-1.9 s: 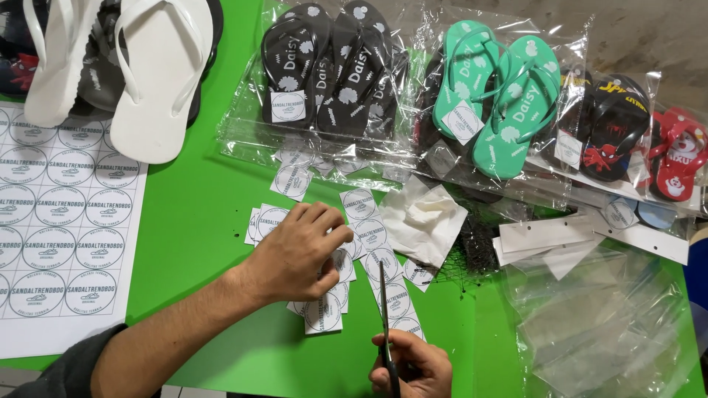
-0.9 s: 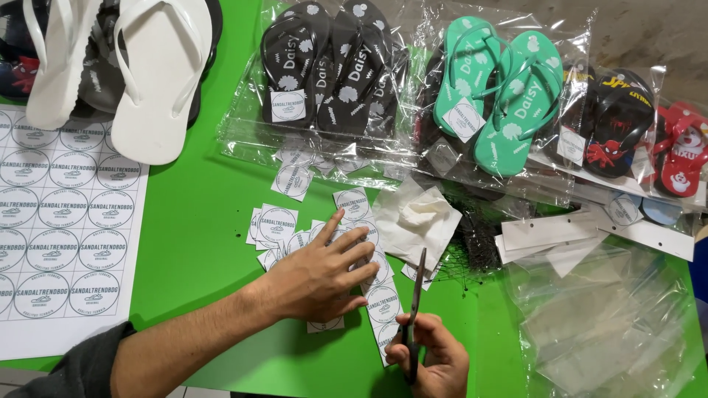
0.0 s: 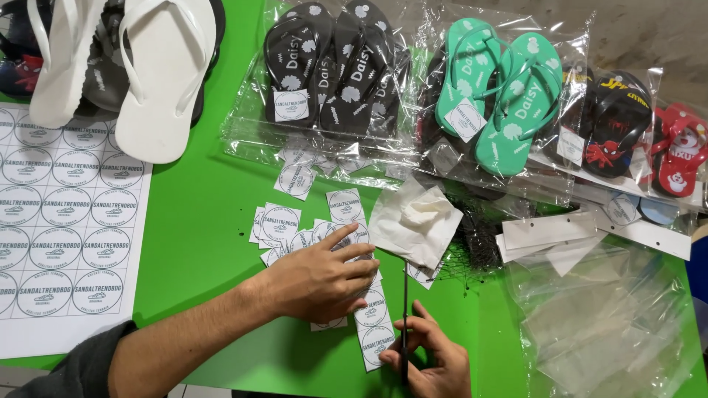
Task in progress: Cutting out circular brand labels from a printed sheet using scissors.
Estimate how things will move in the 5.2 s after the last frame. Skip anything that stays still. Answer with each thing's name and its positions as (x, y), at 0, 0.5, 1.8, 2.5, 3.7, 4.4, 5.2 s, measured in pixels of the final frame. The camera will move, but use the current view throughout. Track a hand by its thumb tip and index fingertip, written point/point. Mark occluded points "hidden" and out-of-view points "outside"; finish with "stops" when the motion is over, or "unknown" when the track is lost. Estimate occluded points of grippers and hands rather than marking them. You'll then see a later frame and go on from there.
black-handled scissors: (405, 337) (407, 335) (418, 325) (409, 329) (404, 332) (417, 323) (409, 324)
strip of round brand labels: (366, 281) (372, 282) (382, 274) (387, 277) (375, 276) stops
left hand: (365, 308)/(370, 280) (364, 310)/(378, 278) (362, 242)/(356, 195) (364, 245)/(360, 217) (343, 242)/(350, 228) (330, 263)/(333, 241) (343, 265)/(356, 226)
right hand: (380, 352)/(394, 326) (388, 334)/(404, 321) (413, 333)/(413, 312) (411, 334)/(410, 314) (409, 333)/(406, 316) (408, 327)/(417, 307) (413, 327)/(412, 309)

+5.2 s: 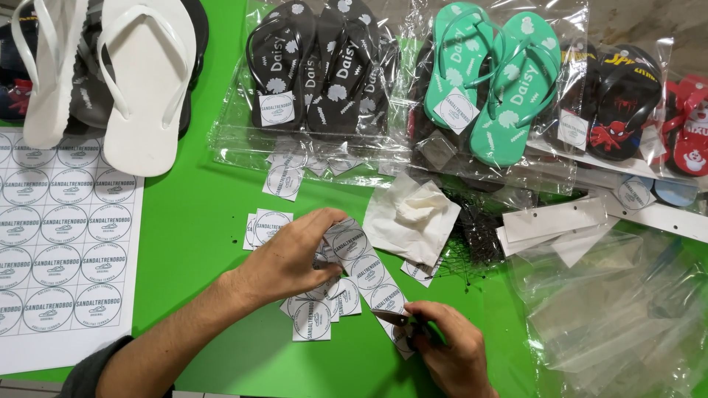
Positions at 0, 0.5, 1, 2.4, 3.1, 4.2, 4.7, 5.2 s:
black-handled scissors: (408, 324) (409, 322) (409, 322) (410, 321) (411, 322) (410, 322) (470, 340) (399, 330)
strip of round brand labels: (372, 276) (372, 276) (370, 276) (368, 273) (367, 274) (369, 275) (390, 245) (401, 218)
single square brand label: hidden hidden hidden (340, 231) (340, 209) stops
left hand: (338, 267)/(348, 227) (342, 262)/(347, 218) (337, 261)/(351, 225) (332, 249)/(332, 220) (334, 240)/(332, 236) (346, 250)/(343, 244) (335, 236)/(323, 228) (341, 235)/(333, 229)
right hand: (413, 327)/(409, 309) (406, 327)/(409, 308) (410, 326)/(409, 308) (415, 331)/(410, 307) (408, 330)/(409, 308) (408, 330)/(407, 311) (425, 339)/(448, 320) (390, 370)/(389, 340)

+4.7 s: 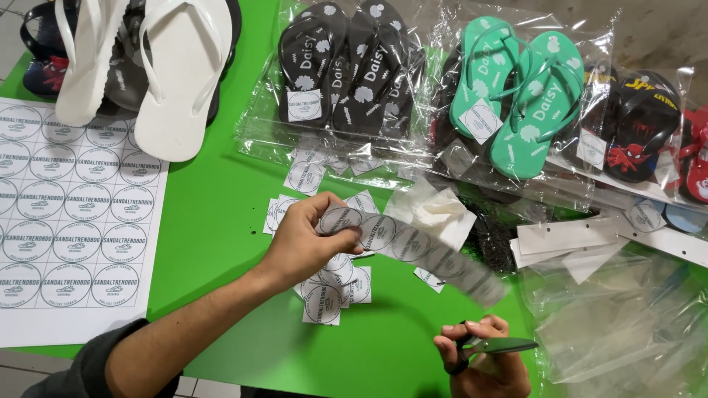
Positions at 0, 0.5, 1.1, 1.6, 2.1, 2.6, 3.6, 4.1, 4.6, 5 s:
black-handled scissors: (483, 347) (414, 332) (402, 324) (403, 324) (404, 322) (403, 321) (404, 323) (405, 319) stops
strip of round brand labels: (413, 247) (425, 221) (424, 215) (434, 222) (429, 219) (414, 221) (412, 222) (415, 230) (415, 233) (420, 235)
left hand: (358, 234)/(347, 226) (364, 233)/(355, 227) (370, 246)/(360, 228) (376, 254)/(362, 238) (376, 254)/(359, 238) (373, 251)/(362, 235) (374, 251)/(362, 236) (376, 256)/(363, 240) (378, 256)/(364, 242) (384, 262)/(369, 248)
right hand: (438, 343)/(463, 326) (406, 371)/(402, 342) (399, 358)/(394, 329) (392, 352)/(394, 327) (393, 351)/(397, 325) (393, 351)/(396, 324) (394, 354)/(395, 324) (396, 353)/(395, 324) (402, 352)/(398, 321) (404, 351)/(399, 327)

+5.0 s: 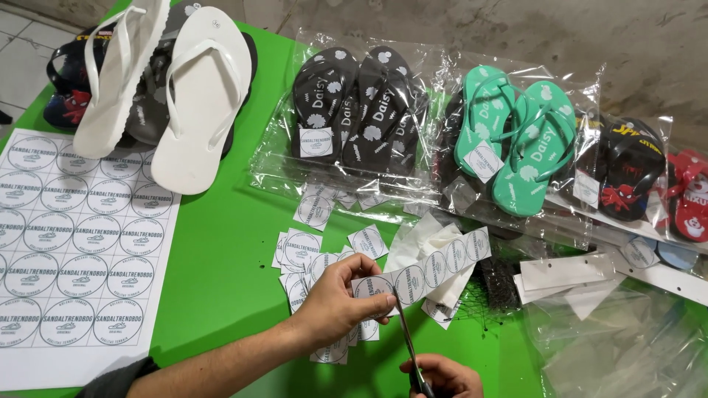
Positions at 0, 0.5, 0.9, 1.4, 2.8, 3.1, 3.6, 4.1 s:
black-handled scissors: (413, 356) (409, 356) (407, 357) (407, 355) (405, 366) (406, 367) (405, 370) (394, 385)
strip of round brand labels: (429, 273) (435, 276) (437, 279) (430, 275) (434, 286) (434, 288) (439, 290) (425, 284)
left hand: (394, 300)/(378, 285) (391, 292)/(381, 292) (392, 293)/(380, 299) (391, 293)/(378, 298) (386, 301)/(371, 307) (387, 301)/(372, 306) (385, 301)/(369, 304) (382, 298)/(368, 279)
right hand: (410, 391)/(403, 365) (406, 396)/(401, 365) (405, 396)/(400, 369) (414, 389)/(400, 371) (396, 397)/(394, 375) outside/(394, 374) outside/(395, 374) outside/(387, 384)

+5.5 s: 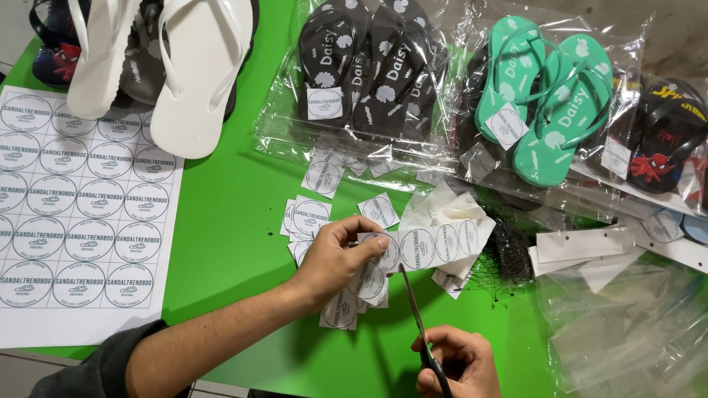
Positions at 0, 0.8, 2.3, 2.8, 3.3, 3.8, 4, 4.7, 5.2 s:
left hand: (386, 240)/(385, 242) (396, 259)/(378, 242) stops

